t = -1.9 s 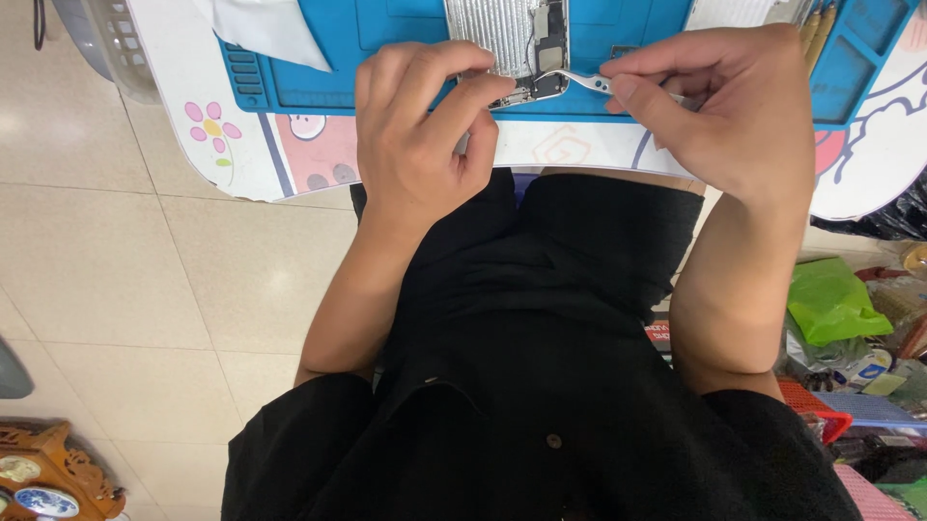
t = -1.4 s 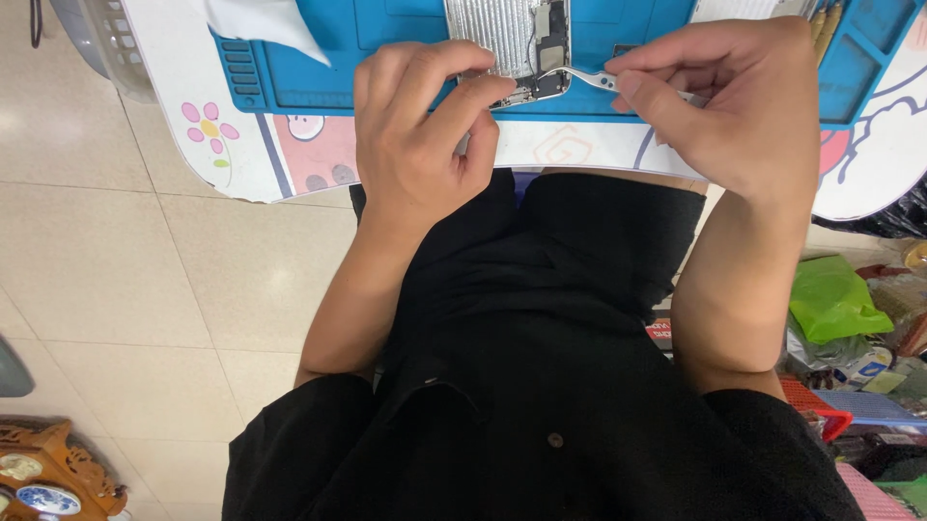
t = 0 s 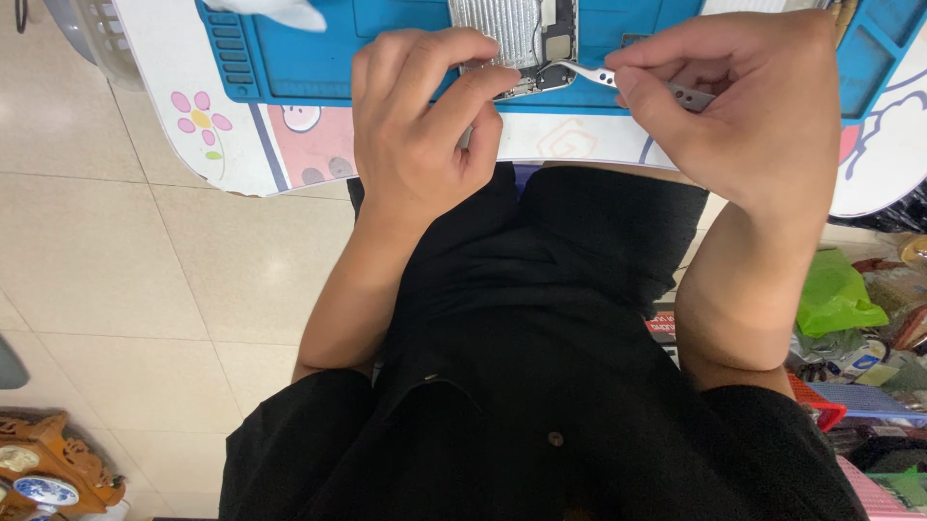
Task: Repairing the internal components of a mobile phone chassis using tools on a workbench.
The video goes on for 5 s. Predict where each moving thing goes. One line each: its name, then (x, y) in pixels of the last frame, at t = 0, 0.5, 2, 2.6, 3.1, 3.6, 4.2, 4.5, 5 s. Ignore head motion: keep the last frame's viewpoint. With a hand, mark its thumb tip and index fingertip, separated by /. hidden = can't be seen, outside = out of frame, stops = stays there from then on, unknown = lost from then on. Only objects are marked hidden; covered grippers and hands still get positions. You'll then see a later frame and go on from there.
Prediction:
left hand: (478, 97)/(506, 77) (479, 97)/(507, 76) (481, 112)/(518, 84) (485, 116)/(534, 85) (481, 125)/(536, 82) (493, 134)/(532, 91) (489, 128)/(522, 94) (492, 125)/(524, 87) (494, 121)/(511, 85)
right hand: (632, 72)/(634, 59) (634, 70)/(636, 56) (621, 87)/(620, 80) (616, 84)/(621, 79) (618, 84)/(622, 75) (614, 84)/(621, 73) (622, 82)/(628, 72) (624, 76)/(627, 65) (627, 76)/(631, 60)

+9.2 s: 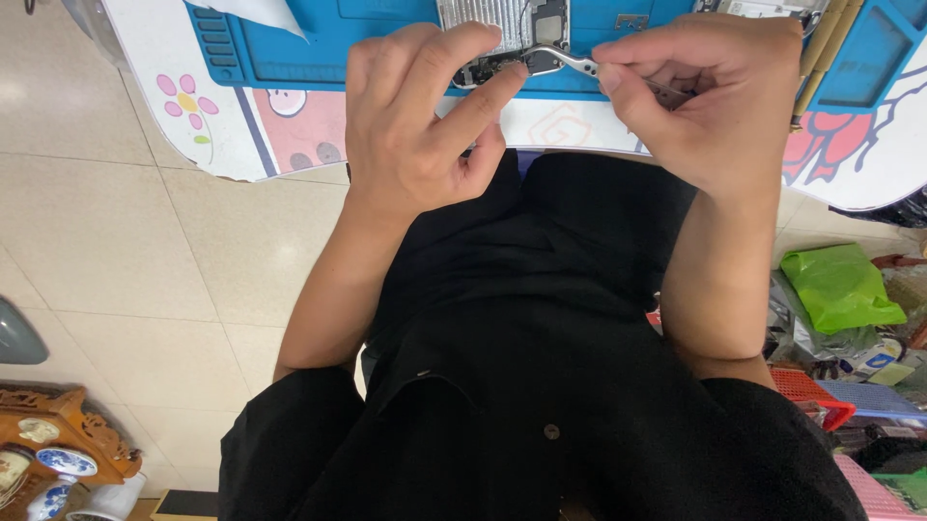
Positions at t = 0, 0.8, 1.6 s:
left hand: (477, 110)/(519, 66) (466, 109)/(517, 68) (462, 123)/(515, 74)

